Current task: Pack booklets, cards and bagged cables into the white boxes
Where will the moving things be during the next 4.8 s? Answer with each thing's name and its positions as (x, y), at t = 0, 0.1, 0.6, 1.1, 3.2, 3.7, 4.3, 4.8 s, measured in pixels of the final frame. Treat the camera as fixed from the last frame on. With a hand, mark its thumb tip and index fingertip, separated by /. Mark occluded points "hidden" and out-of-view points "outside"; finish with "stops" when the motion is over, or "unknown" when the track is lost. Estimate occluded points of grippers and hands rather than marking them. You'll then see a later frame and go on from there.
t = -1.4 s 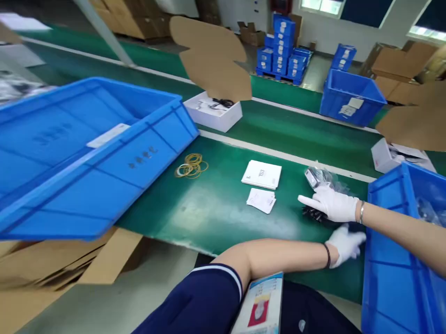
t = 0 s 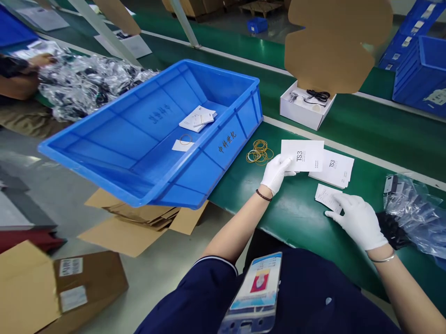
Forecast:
white TS3 booklet: (302, 155) (302, 161) (315, 170) (344, 159) (425, 109) outside stops
small white printed card: (328, 196) (329, 197) (345, 182) (317, 170) hidden hidden hidden hidden
bagged black cable: hidden hidden hidden (407, 189) outside (427, 131) (443, 134) (443, 134)
left hand: (294, 159)/(294, 157) (292, 164)/(292, 162) (312, 179)/(313, 174) (323, 169)/(322, 162) (398, 118)/(405, 111) (372, 146)/(385, 144) (333, 131)/(343, 123) (312, 149)/(315, 141)
right hand: (331, 209)/(335, 198) (331, 209)/(334, 203) (347, 197)/(344, 194) (387, 185)/(399, 187) outside (411, 149)/(410, 145) (351, 163)/(354, 150) (342, 163)/(345, 157)

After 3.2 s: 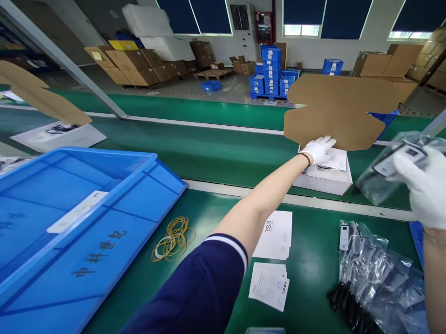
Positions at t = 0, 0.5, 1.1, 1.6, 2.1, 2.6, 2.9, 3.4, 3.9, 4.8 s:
white TS3 booklet: (333, 159) (346, 167) (346, 167) (346, 167) hidden hidden hidden hidden hidden hidden
bagged black cable: (392, 167) (349, 174) (345, 205) (345, 205) hidden hidden hidden hidden hidden hidden
white TS3 booklet: (274, 234) (274, 234) (274, 234) (270, 235) (220, 234) (197, 247) (199, 248) (204, 263) (150, 293) (148, 312)
small white printed card: (269, 284) (269, 284) (269, 284) (269, 284) (269, 284) (285, 280) (285, 282) (288, 281) (274, 297) (277, 294)
left hand: (329, 155)/(333, 146) (317, 186)/(330, 180) (258, 197)/(269, 183) (235, 228)/(240, 214) (234, 225)/(238, 214) (222, 233)/(225, 224) (224, 235)/(229, 225) (231, 243)/(237, 233) (175, 282)/(189, 258) (183, 288)/(202, 264)
right hand: (396, 157)/(396, 158) (353, 180)/(352, 174) (298, 217)/(300, 196) (290, 219)/(293, 209) (299, 231)/(302, 228) (295, 282)/(308, 260) (295, 284)/(306, 263) (300, 282)/(306, 263) (281, 321)/(286, 283) (291, 327)/(287, 301)

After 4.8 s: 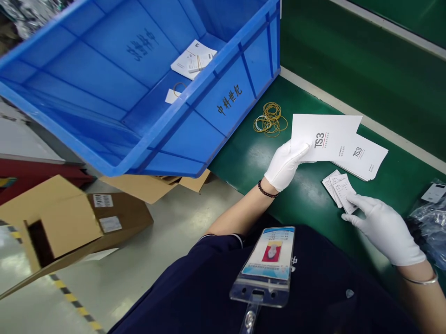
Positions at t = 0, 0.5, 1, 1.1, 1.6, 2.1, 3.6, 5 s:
white TS3 booklet: (325, 138) (325, 139) (328, 141) (329, 141) (322, 141) (374, 167) outside (386, 51)
small white printed card: (345, 192) (346, 194) (345, 197) (346, 197) (368, 186) (370, 169) hidden hidden
left hand: (314, 144)/(314, 139) (313, 147)/(313, 141) (316, 148)/(317, 142) (317, 149)/(317, 143) (314, 148)/(314, 141) (368, 173)/(369, 161) (433, 240)/outside (376, 75)/(385, 68)
right hand: (345, 213)/(346, 200) (356, 216)/(350, 203) (364, 214)/(350, 204) (364, 213)/(350, 205) (394, 201)/(388, 185) (355, 194)/(348, 186) outside/(438, 192) unknown

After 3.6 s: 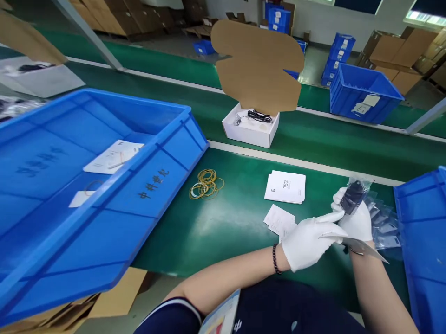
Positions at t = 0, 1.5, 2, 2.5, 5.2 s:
white TS3 booklet: (359, 246) (274, 124) (299, 128) hidden hidden
bagged black cable: (354, 196) hidden (301, 140) (307, 140) hidden
white TS3 booklet: (286, 186) (286, 186) (286, 186) (286, 186) (291, 251)
left hand: (338, 238)/(353, 245) (277, 136)/(279, 132) (277, 157)/(287, 151) (282, 153)/(289, 139) (281, 248)/(285, 250)

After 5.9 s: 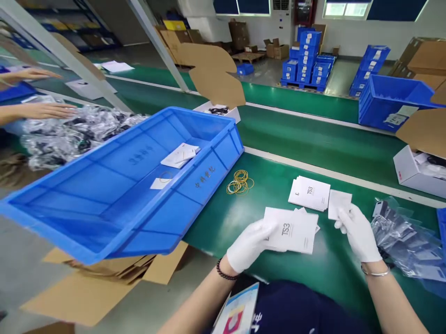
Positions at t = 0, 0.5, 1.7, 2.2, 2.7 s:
white TS3 booklet: (290, 230) hidden hidden (350, 240) (327, 241)
small white printed card: (339, 205) hidden hidden hidden (310, 239)
bagged black cable: hidden hidden (333, 201) (355, 204) (380, 208)
right hand: (342, 206)/(338, 209) (354, 211)/(356, 218) (341, 208)/(348, 211) unknown

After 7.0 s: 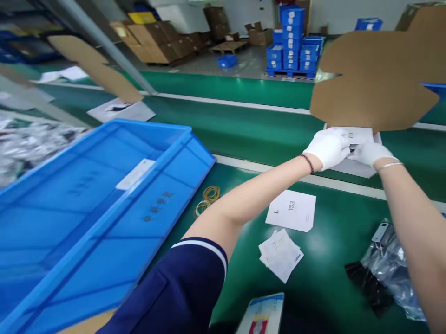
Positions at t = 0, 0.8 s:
white TS3 booklet: (354, 137) (347, 157)
white TS3 booklet: (291, 210) (283, 222)
left hand: (346, 149)/(344, 148) (271, 235)/(276, 218)
right hand: (353, 132)/(357, 146) (297, 211)/(300, 204)

